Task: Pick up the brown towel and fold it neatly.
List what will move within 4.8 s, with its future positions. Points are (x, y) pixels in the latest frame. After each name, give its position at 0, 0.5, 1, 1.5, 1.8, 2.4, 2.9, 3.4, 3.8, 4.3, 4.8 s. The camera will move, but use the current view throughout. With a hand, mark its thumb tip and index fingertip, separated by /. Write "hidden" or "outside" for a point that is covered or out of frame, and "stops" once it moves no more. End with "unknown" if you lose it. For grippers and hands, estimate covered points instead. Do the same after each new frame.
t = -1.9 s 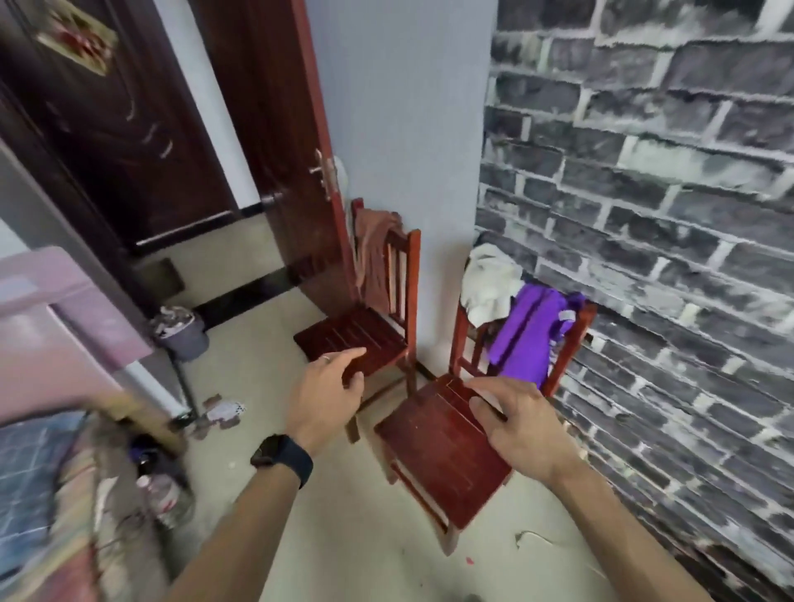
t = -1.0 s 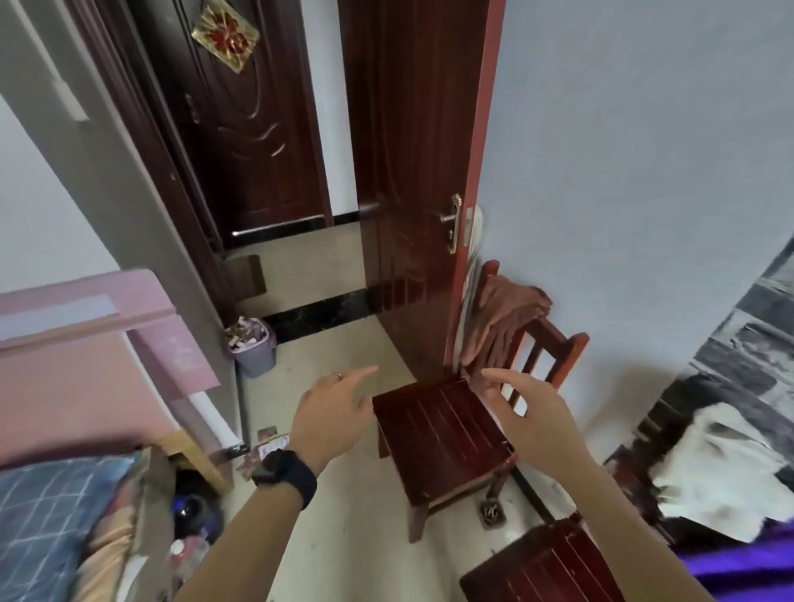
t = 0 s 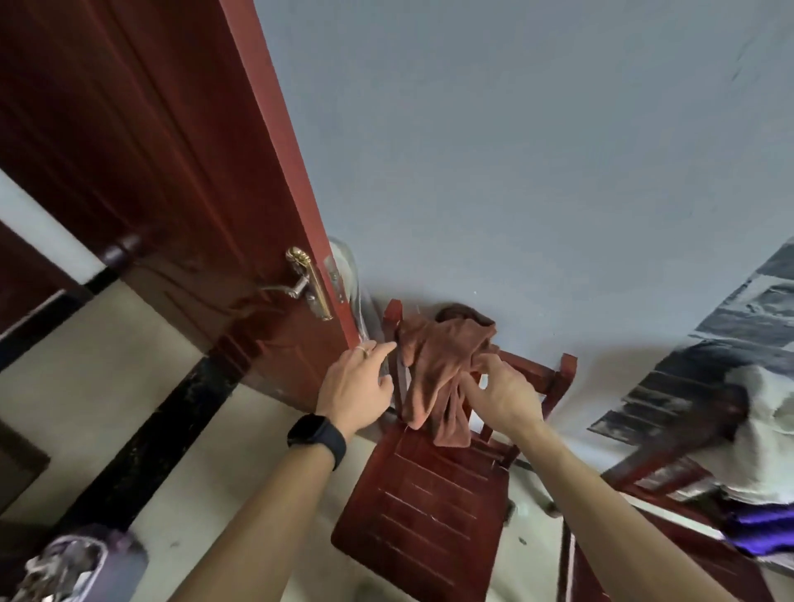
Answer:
brown towel: (440, 362) (444, 358) (463, 292) (489, 341) (498, 410) (430, 514) (398, 567) (413, 554) (431, 528) (495, 540) outside
left hand: (385, 373)/(390, 338) (384, 343)/(389, 304) (409, 302)/(407, 254) (406, 238)/(411, 246) (413, 306)/(418, 315) (340, 460)/(345, 424) (299, 563)/(307, 557) (329, 506)/(338, 494) (332, 472)/(336, 449) (382, 459)/(391, 434) (491, 597)/(480, 569)
right hand: (458, 367)/(472, 365) (469, 315)/(469, 318) (494, 195)/(491, 195) (648, 319)/(641, 319) (632, 463)/(617, 469) (483, 567)/(465, 550) (483, 601)/(493, 597) outside outside/(576, 600) outside outside

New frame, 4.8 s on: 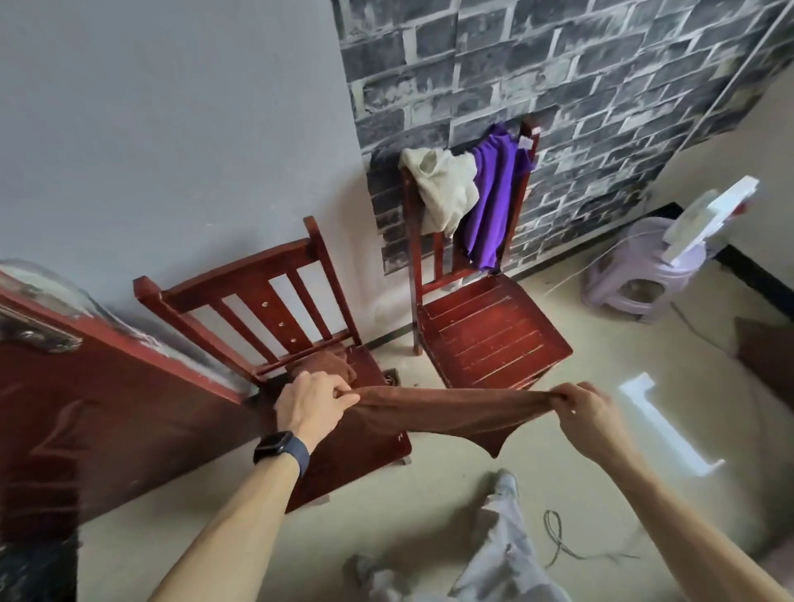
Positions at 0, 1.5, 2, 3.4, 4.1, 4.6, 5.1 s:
brown towel: (453, 413) (473, 325) (474, 326) (527, 331) (550, 274) (542, 285) (511, 254)
left hand: (361, 389)/(348, 385) (427, 354)/(429, 356) (430, 356)/(431, 357) (458, 330)/(462, 326) (483, 284)/(477, 285) (461, 295)/(460, 292) (447, 277)/(445, 275)
right hand: (558, 404)/(550, 398) (517, 358)/(529, 370) (524, 359)/(528, 364) (602, 331)/(598, 322) (640, 256)/(627, 249) (605, 246)/(606, 244) (578, 233)/(577, 230)

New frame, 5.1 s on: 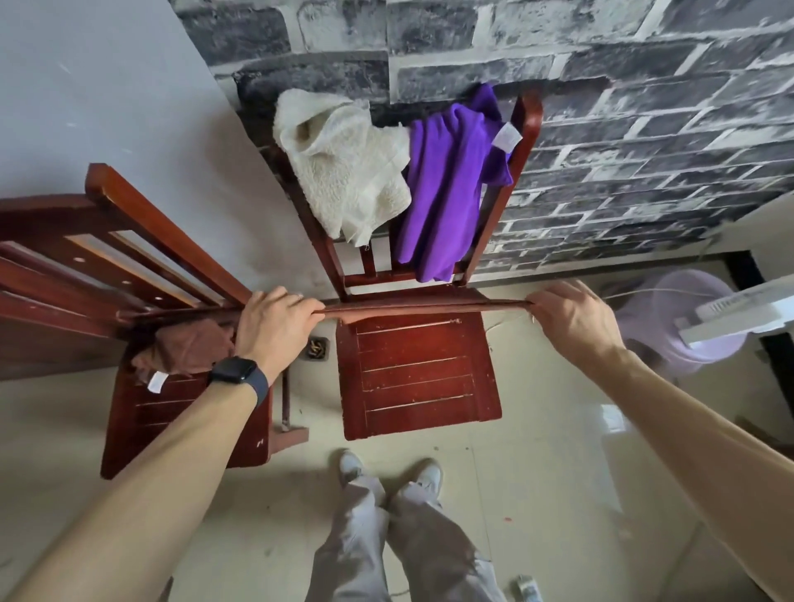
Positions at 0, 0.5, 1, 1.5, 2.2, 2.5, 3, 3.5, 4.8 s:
brown towel: (422, 308) (411, 377) (412, 375) (412, 370) (415, 361) (415, 360) (420, 358) (434, 363) (426, 360)
left hand: (314, 312)/(313, 307) (339, 445)/(340, 440) (352, 363)/(350, 361) (348, 338)/(344, 340) (346, 337)/(342, 340) (344, 336)/(341, 340) (417, 350)/(412, 331) (469, 328)/(465, 323) (412, 346)/(422, 321)
right hand: (536, 309)/(537, 303) (500, 432)/(499, 433) (481, 367)/(484, 369) (474, 333)/(477, 335) (473, 323)/(474, 323) (471, 320)/(474, 322) (470, 350)/(477, 354) (474, 374)/(483, 379) (449, 377)/(472, 358)

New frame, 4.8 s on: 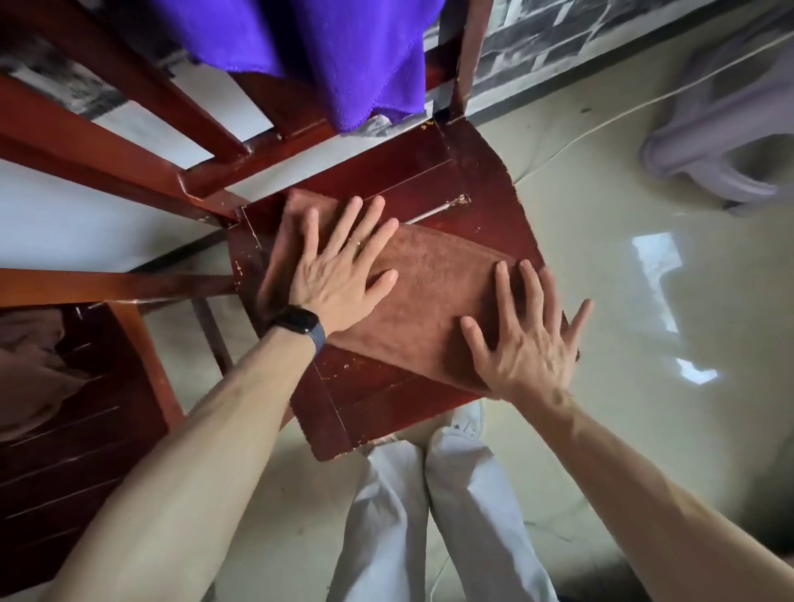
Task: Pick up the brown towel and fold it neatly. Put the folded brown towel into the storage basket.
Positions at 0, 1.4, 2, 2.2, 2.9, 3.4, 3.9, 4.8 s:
brown towel: (419, 295) (404, 380) (412, 330) (414, 327) (408, 319) (414, 329) (416, 343) hidden
left hand: (387, 273)/(392, 219) (350, 472)/(351, 450) (348, 262)/(347, 293) (353, 262)/(338, 276) (392, 327)/(363, 278) (358, 311)/(337, 301) (358, 330)/(348, 316) unknown
right hand: (472, 316)/(508, 266) (487, 442)/(486, 418) (479, 263)/(482, 283) (475, 260)/(486, 278) (428, 316)/(458, 270) (469, 321)/(492, 314) (471, 346)/(473, 324) unknown

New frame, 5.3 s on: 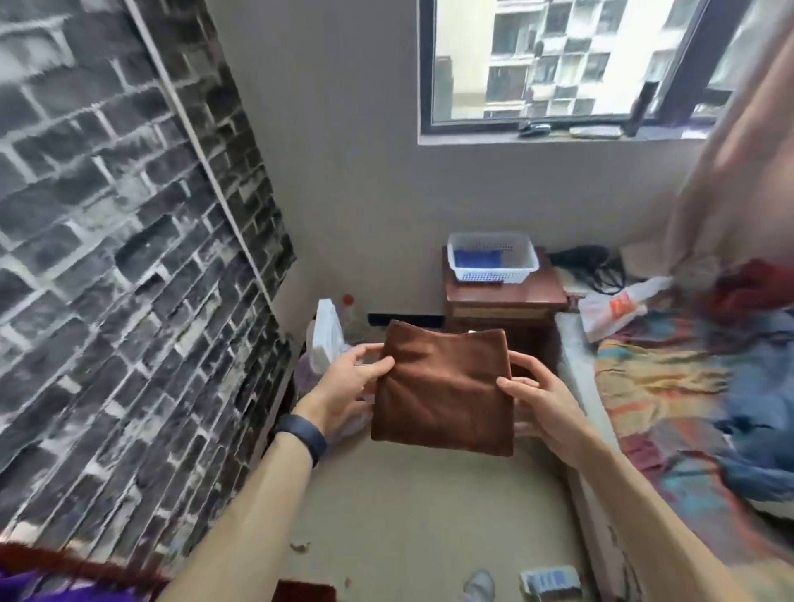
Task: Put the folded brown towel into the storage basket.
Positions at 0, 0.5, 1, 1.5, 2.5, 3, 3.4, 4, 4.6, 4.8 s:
brown towel: (443, 389) (495, 251) (485, 243) (490, 244) (482, 258) (481, 254) (477, 263) stops
left hand: (395, 360)/(394, 350) (459, 231)/(461, 233) (459, 227)/(462, 230) (467, 232)/(467, 232) (461, 241)/(457, 243) (473, 245)/(469, 239) (473, 255)/(465, 243) (470, 253)/(463, 247) (396, 267)/(390, 277) (346, 324)/(337, 335)
right hand: (497, 383)/(496, 355) (534, 242)/(534, 228) (512, 233)/(511, 226) (513, 235)/(512, 232) (503, 255)/(502, 251) (503, 247)/(506, 248) (488, 258)/(491, 251) (493, 252)/(494, 248) (415, 246)/(408, 255) (369, 284)/(364, 294)

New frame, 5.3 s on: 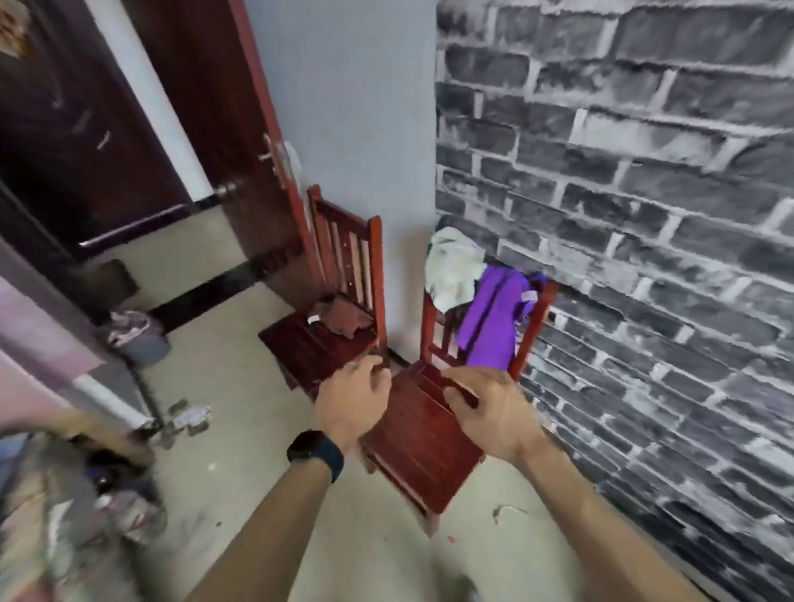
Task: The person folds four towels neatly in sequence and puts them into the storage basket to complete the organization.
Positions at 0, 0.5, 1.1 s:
left hand: (385, 368)/(381, 359) (265, 319)/(263, 314) (230, 300)/(234, 294)
right hand: (446, 390)/(440, 374) (337, 312)/(330, 309) (290, 312)/(291, 309)

